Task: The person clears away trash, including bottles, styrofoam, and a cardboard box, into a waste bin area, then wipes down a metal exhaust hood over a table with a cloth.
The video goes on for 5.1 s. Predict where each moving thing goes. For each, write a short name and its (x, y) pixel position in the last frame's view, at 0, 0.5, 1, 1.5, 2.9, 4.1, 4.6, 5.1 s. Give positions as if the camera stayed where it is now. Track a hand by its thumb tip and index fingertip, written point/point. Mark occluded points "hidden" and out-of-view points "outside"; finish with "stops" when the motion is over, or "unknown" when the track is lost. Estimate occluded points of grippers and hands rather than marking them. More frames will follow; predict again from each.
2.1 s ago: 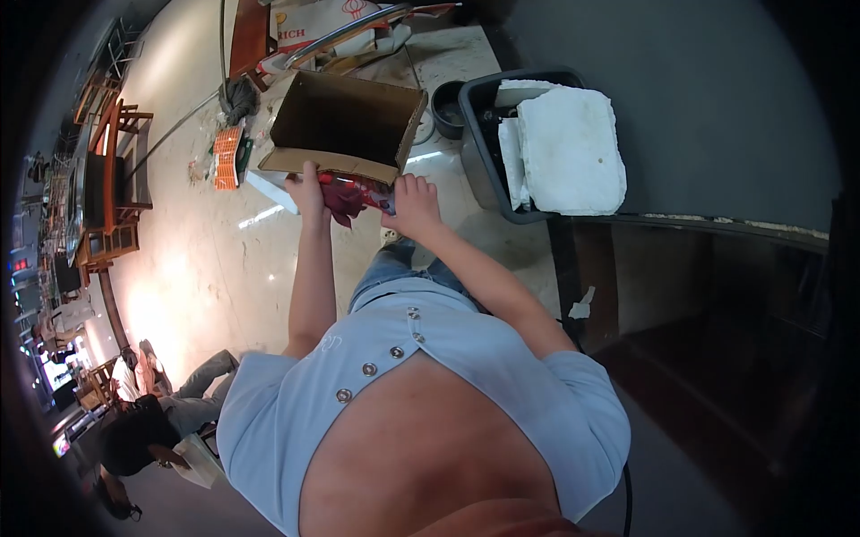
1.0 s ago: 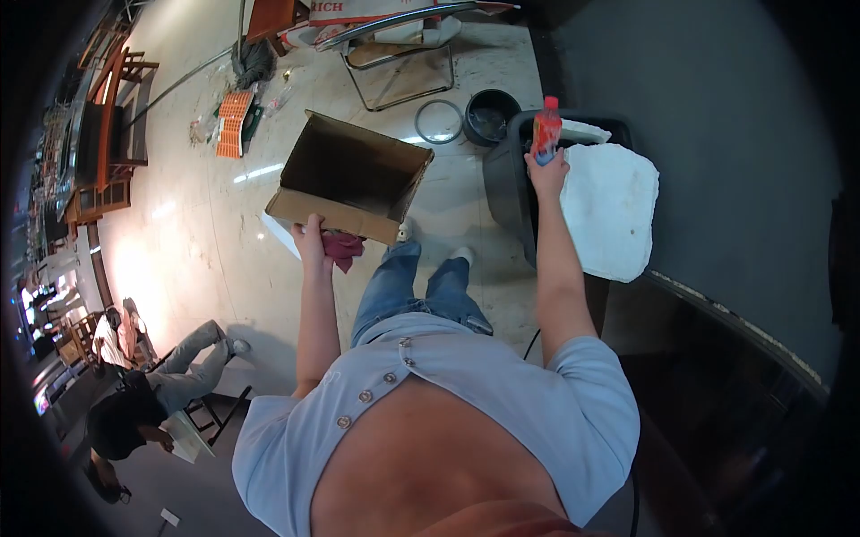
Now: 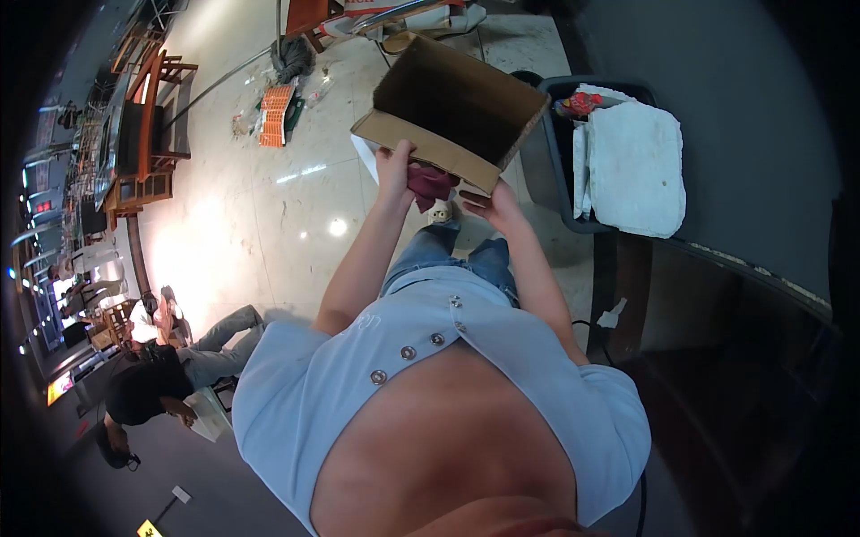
brown cardboard box: (451, 113) (489, 131) (634, 163) (707, 211) (635, 118) (635, 118) (635, 118) hidden
white styrofoam takeout container: (365, 157) (384, 151) (425, 67) (539, 106) (566, 99) (571, 91) (571, 91) hidden
maroon cleaning cloth: (430, 184) (447, 207) (448, 171) (514, 194) (558, 127) (325, 150) (239, 162) (187, 133)
left hand: (411, 144)/(403, 139) (441, 157)/(423, 149) (442, 112)/(440, 105) (536, 142)/(535, 136) (581, 89)/(578, 87) (292, 162)/(304, 162) (227, 159)/(231, 160) (184, 136)/(189, 140)
right hand: (486, 173)/(473, 175) (524, 176)/(540, 173) (662, 270)/(662, 258) (638, 288)/(634, 274) (577, 254)/(570, 249) (308, 129)/(310, 129) (233, 145)/(235, 144) (185, 124)/(186, 121)

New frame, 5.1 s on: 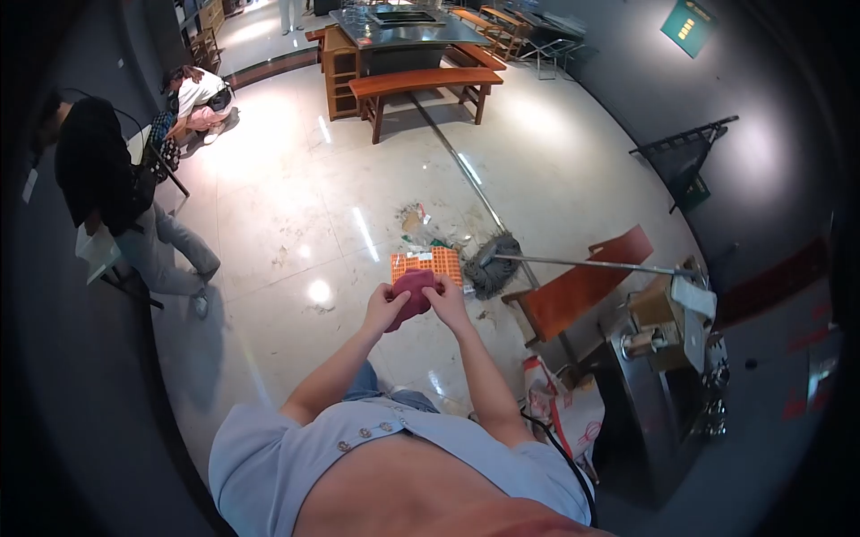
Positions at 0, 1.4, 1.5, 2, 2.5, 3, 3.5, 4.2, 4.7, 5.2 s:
maroon cleaning cloth: (411, 295) (417, 73) (425, 72) (461, 52) (476, 36) (456, 22) (442, 2) outside outside outside
left hand: (408, 294)/(401, 293) (410, 63)/(413, 69) (419, 64)/(421, 69) (462, 47)/(457, 47) (475, 33)/(472, 35) (453, 19)/(448, 21) outside outside stops
right hand: (425, 289)/(429, 285) (429, 69)/(427, 72) (438, 69)/(436, 72) (464, 50)/(466, 52) (480, 32)/(478, 34) (458, 19)/(453, 20) (443, 1)/(440, 1) outside outside outside

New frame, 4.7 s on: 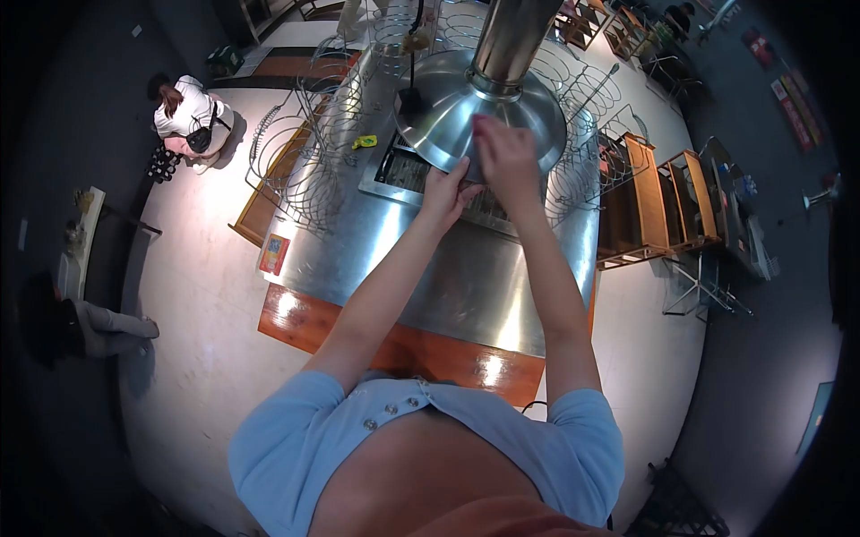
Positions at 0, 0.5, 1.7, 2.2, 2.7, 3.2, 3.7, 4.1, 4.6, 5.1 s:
maroon cleaning cloth: (481, 128) (473, 148) (529, 124) (470, 140) (558, 154) (513, 163) (522, 142) (551, 195) (540, 201) (553, 197)
stainless steel exhaust hood: (481, 115) (479, 119) (499, 126) (494, 139) (497, 145) (495, 152) (487, 152) (477, 146) (474, 146) (484, 140)
left hand: (464, 158)/(467, 150) (452, 159)/(454, 150) (478, 163)/(483, 155) (485, 188)/(490, 178) (447, 162)/(465, 155) (462, 177)/(471, 166) (466, 185)/(472, 173) (441, 177)/(469, 173) (438, 180)/(464, 176) (406, 148)/(429, 134)
right hand: (484, 140)/(484, 126) (480, 165)/(476, 150) (529, 121)/(534, 115) (483, 152)/(484, 140) (553, 154)/(557, 145) (509, 175)/(508, 162) (505, 159)/(499, 151) (548, 198)/(553, 190) (537, 201)/(540, 196) (552, 196)/(558, 189)

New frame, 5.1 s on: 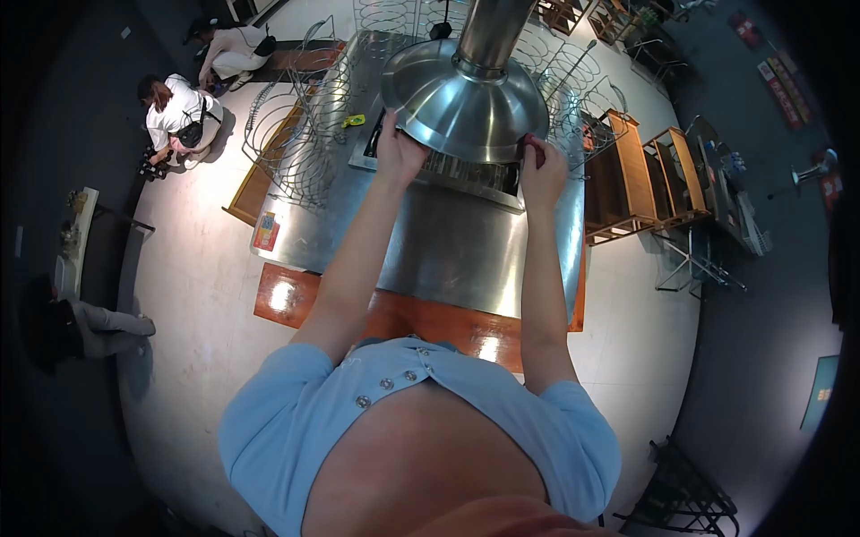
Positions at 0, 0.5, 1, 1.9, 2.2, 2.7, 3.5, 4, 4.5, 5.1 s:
maroon cleaning cloth: (532, 148) (529, 113) (454, 116) (468, 151) (531, 171) (526, 144) (560, 128) (607, 99) (443, 127) (486, 117)
stainless steel exhaust hood: (465, 101) (464, 112) (459, 113) (456, 105) (463, 101) (461, 83) (505, 85) (537, 67) (582, 101) (560, 107)
left hand: (393, 107)/(413, 97) (430, 126)/(441, 122) (445, 142)/(459, 140) (436, 133)/(479, 139) (453, 153)/(466, 167) (392, 92)/(395, 92) (482, 113)/(501, 69) (517, 30)/(534, 14) (574, 67)/(572, 44) (608, 107)/(605, 80)
right hand: (531, 147)/(536, 141) (528, 107)/(530, 104) (458, 126)/(455, 120) (472, 159)/(468, 151) (550, 148)/(545, 149) (534, 122)/(522, 128) (576, 106)/(558, 97) (639, 73)/(622, 55) (449, 120)/(455, 105) (490, 110)/(502, 106)

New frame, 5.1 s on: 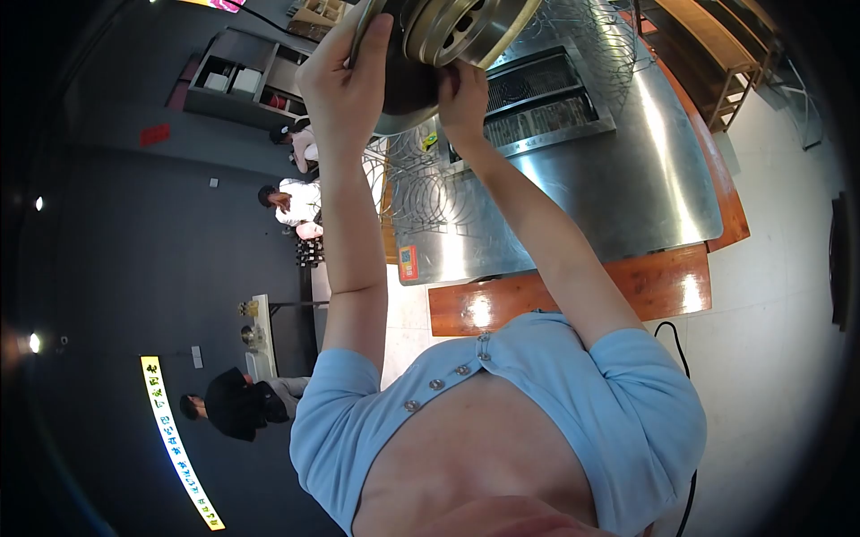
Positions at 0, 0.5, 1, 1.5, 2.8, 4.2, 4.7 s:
maroon cleaning cloth: (449, 81) (416, 140) (427, 143) (433, 143) (603, 142) (453, 87) (479, 94)
stainless steel exhaust hood: (450, 30) (458, 32) (476, 31) (484, 28) (458, 107) (430, 94) (432, 108)
left hand: (385, 20)/(375, 4) (414, 12)/outside (443, 34)/(432, 7) (443, 35)/(436, 4) (490, 160)/(487, 150) (460, 118)/(464, 104) (453, 136)/(456, 125)
right hand: (446, 74)/(452, 62) (422, 123)/(430, 122) (430, 113)/(439, 114) (435, 111)/(433, 110) (617, 132)/(610, 120) (454, 96)/(437, 81) (479, 99)/(475, 77)

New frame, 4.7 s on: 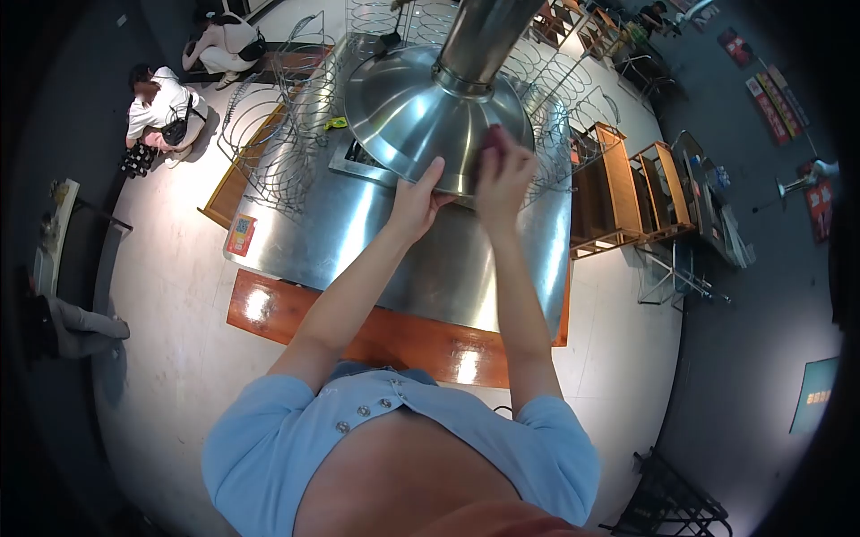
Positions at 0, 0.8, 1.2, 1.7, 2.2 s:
maroon cleaning cloth: (492, 148) (481, 153) (534, 123) (438, 130) (487, 169)
stainless steel exhaust hood: (439, 121) (440, 103) (458, 100) (462, 104) (468, 103)
left hand: (438, 161)/(442, 152) (352, 115)/(374, 105) (386, 107)/(397, 101) (457, 171)/(450, 140) (422, 135)/(422, 122)
right hand: (489, 152)/(503, 133) (487, 160)/(486, 145) (536, 121)/(542, 110) (435, 142)/(430, 128) (491, 182)/(486, 166)

